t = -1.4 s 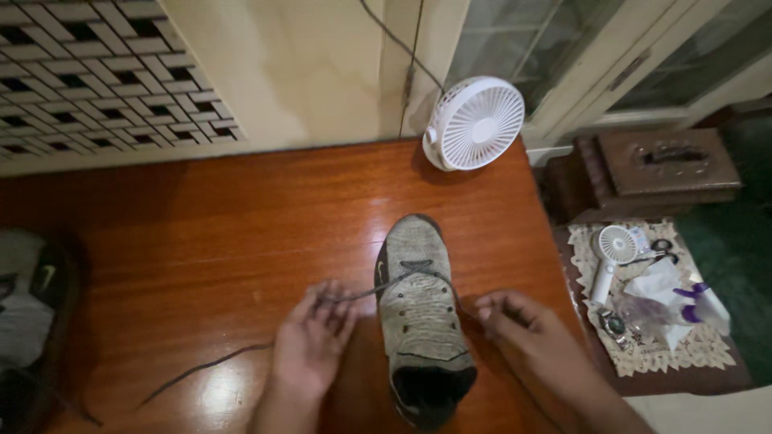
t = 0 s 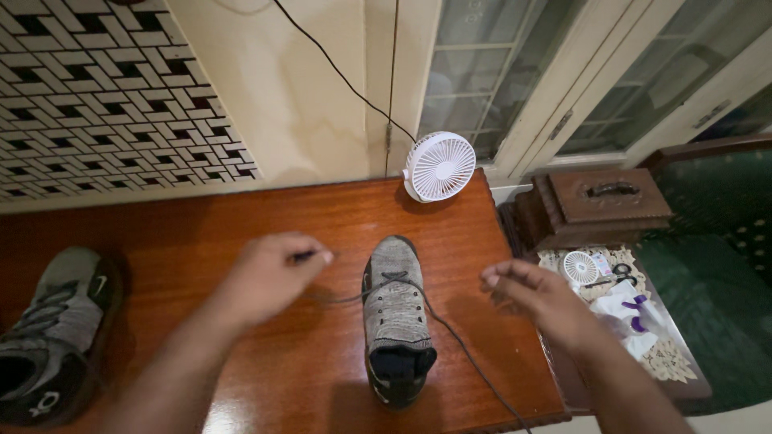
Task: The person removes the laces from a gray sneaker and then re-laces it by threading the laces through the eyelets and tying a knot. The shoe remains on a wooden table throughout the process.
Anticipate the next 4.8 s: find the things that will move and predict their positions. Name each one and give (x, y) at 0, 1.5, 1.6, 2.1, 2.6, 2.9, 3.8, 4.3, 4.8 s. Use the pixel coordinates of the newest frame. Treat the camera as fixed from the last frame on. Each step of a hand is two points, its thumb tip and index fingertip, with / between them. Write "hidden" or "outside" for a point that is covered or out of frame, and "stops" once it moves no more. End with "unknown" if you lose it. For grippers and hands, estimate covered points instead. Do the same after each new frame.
dark gray shoelace: (392, 282) (416, 284) (416, 284) (419, 290) (421, 291) (419, 291) (421, 293) (403, 287) (404, 285)
left hand: (331, 256)/(329, 253) (404, 288)/(402, 283) (406, 287)/(405, 284) (411, 293)/(413, 289) (412, 292)/(415, 288) (412, 289)/(414, 289) (417, 297)/(421, 297) (376, 258)/(382, 252) (375, 255)/(382, 251)
right hand: (497, 279)/(483, 277) (444, 312)/(438, 308) (442, 312)/(436, 308) (442, 315)/(434, 308) (432, 309)/(429, 307) (427, 302)/(424, 303) (427, 302)/(424, 302) (439, 310)/(435, 311) (438, 315)/(434, 320)

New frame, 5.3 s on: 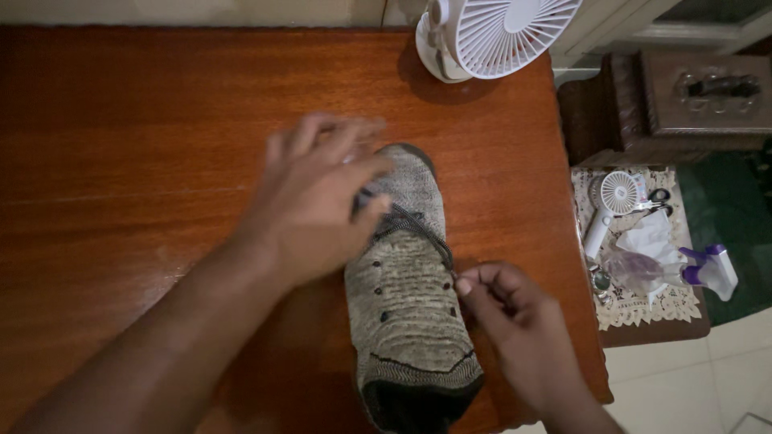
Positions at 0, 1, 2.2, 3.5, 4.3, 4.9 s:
dark gray shoelace: (413, 223) (458, 268) (404, 224) (404, 223) (406, 230) (405, 230)
left hand: (381, 207)/(390, 165) (433, 261)/(446, 262) (380, 161)/(381, 143) (376, 160)/(375, 143) stops
right hand: (467, 286)/(456, 287) (491, 293)/(478, 296) (473, 293)/(468, 292) (547, 353)/(546, 324) (482, 313)/(477, 311) (498, 312)/(490, 291)

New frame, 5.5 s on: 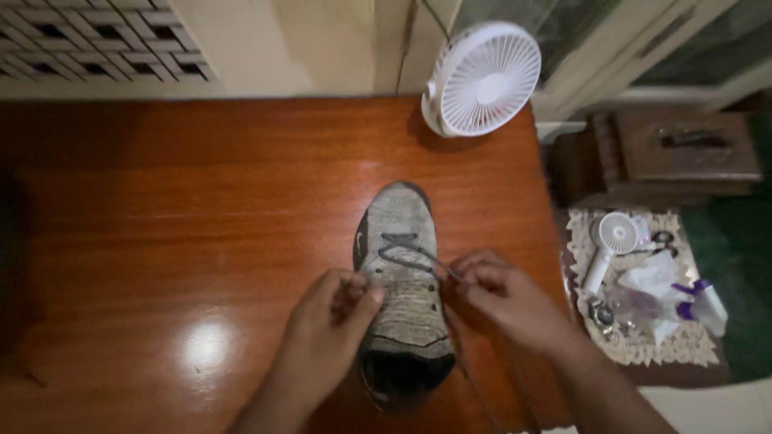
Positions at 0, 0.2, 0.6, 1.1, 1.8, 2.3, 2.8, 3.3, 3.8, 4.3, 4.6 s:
gray knit sneaker: (402, 295) (408, 299) (405, 310) (403, 313) (397, 308) (406, 302) (403, 300) (407, 292) (404, 289) (398, 289) (393, 288)
dark gray shoelace: (408, 251) (410, 253) (428, 276) (451, 309) (423, 291) (436, 285) (408, 256) (404, 253) (394, 254) (392, 246) (391, 247)
left hand: (378, 293)/(370, 292) (384, 309)/(372, 300) (384, 320)/(370, 308) (382, 320)/(364, 306) (385, 308)/(370, 295) (378, 290)/(374, 291) (378, 284)/(368, 278) (386, 277)/(372, 265) (373, 273)/(370, 266) (363, 276)/(363, 268) (363, 274)/(365, 268)
right hand: (467, 293)/(461, 295) (523, 287)/(507, 293) (661, 257)/(629, 274) outside outside outside (473, 202)/(459, 192) (426, 257)/(415, 248) (403, 261)/(395, 255) (400, 254)/(393, 250) (396, 255)/(390, 253)

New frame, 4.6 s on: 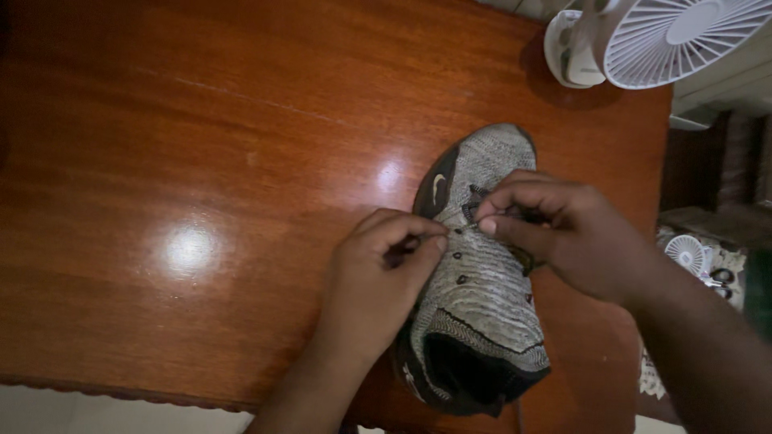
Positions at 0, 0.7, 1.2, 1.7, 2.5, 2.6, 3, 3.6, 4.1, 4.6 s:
dark gray shoelace: (474, 213) (472, 217) (463, 230) (484, 234) (454, 233) (453, 232) (440, 234) (483, 217) (476, 230) (454, 236)
left hand: (443, 242)/(444, 234) (455, 247)/(452, 243) (452, 246)/(447, 238) (440, 237)/(437, 240) (433, 239)/(427, 235) (434, 239)/(427, 237) (363, 248)/(364, 244) (412, 257)/(406, 232) (424, 241)/(413, 242) (279, 268)/(287, 260)
right hand: (487, 228)/(475, 222) (484, 237)/(471, 225) (472, 253)/(470, 235) (477, 260)/(467, 227) (453, 252)/(453, 234) (454, 253)/(455, 235) (459, 249)/(461, 233) (631, 217)/(635, 189) (451, 256)/(449, 235) (462, 255)/(458, 240)

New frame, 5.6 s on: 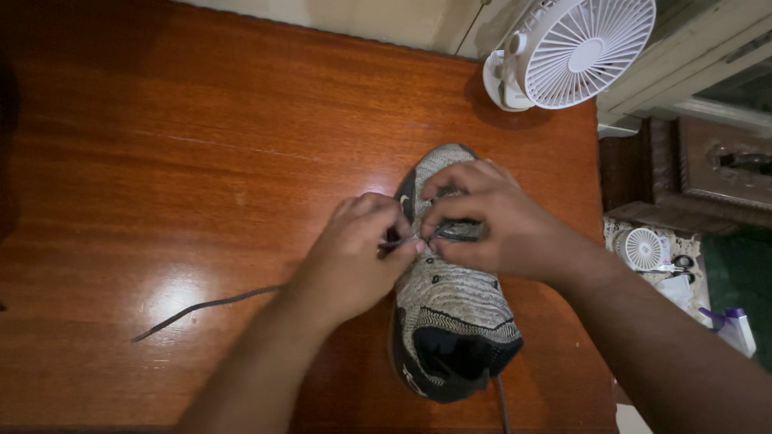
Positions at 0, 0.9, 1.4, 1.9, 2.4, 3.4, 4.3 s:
dark gray shoelace: (449, 233) (440, 235) (449, 228) (479, 249) (536, 287) (490, 254) (493, 243)
left hand: (418, 247)/(399, 234) (366, 269)/(347, 277) (373, 295)/(378, 247) (275, 289)/(265, 274) outside/(64, 303) (413, 201)/(410, 206) (490, 263)/(483, 250)
right hand: (437, 255)/(434, 243) (432, 257)/(424, 243) (505, 274)/(490, 258) (604, 270)/(591, 238) (737, 253)/(721, 209) (527, 298)/(510, 295) (528, 296)/(508, 282)

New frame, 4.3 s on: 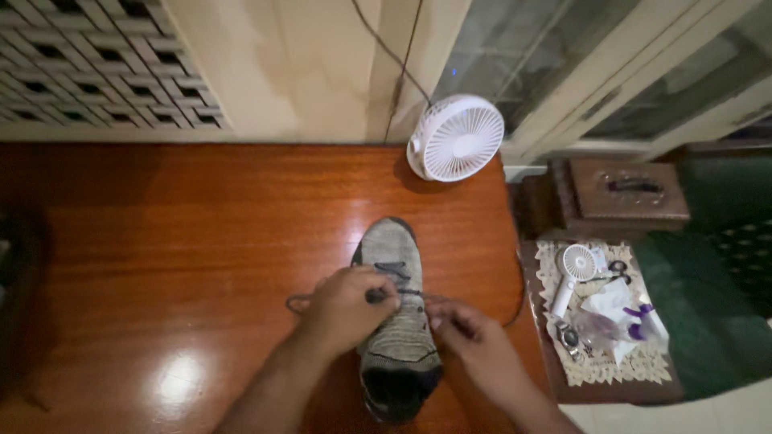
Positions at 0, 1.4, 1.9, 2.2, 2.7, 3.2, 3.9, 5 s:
dark gray shoelace: (398, 287) (413, 298) (418, 298) (409, 295) (391, 281) (389, 279) (393, 278) (425, 296)
left hand: (396, 302)/(393, 293) (405, 302)/(412, 293) (409, 303)/(417, 300) (411, 309)/(411, 294) (378, 289)/(363, 244) (367, 239)/(373, 226) (369, 245)/(372, 227) (422, 309)/(417, 306)
right hand: (438, 323)/(426, 315) (432, 315)/(427, 308) (427, 308)/(423, 303) (433, 315)/(430, 312) (437, 323)/(431, 322) (436, 322)/(430, 321) (442, 335)/(437, 329) (441, 306)/(432, 312)

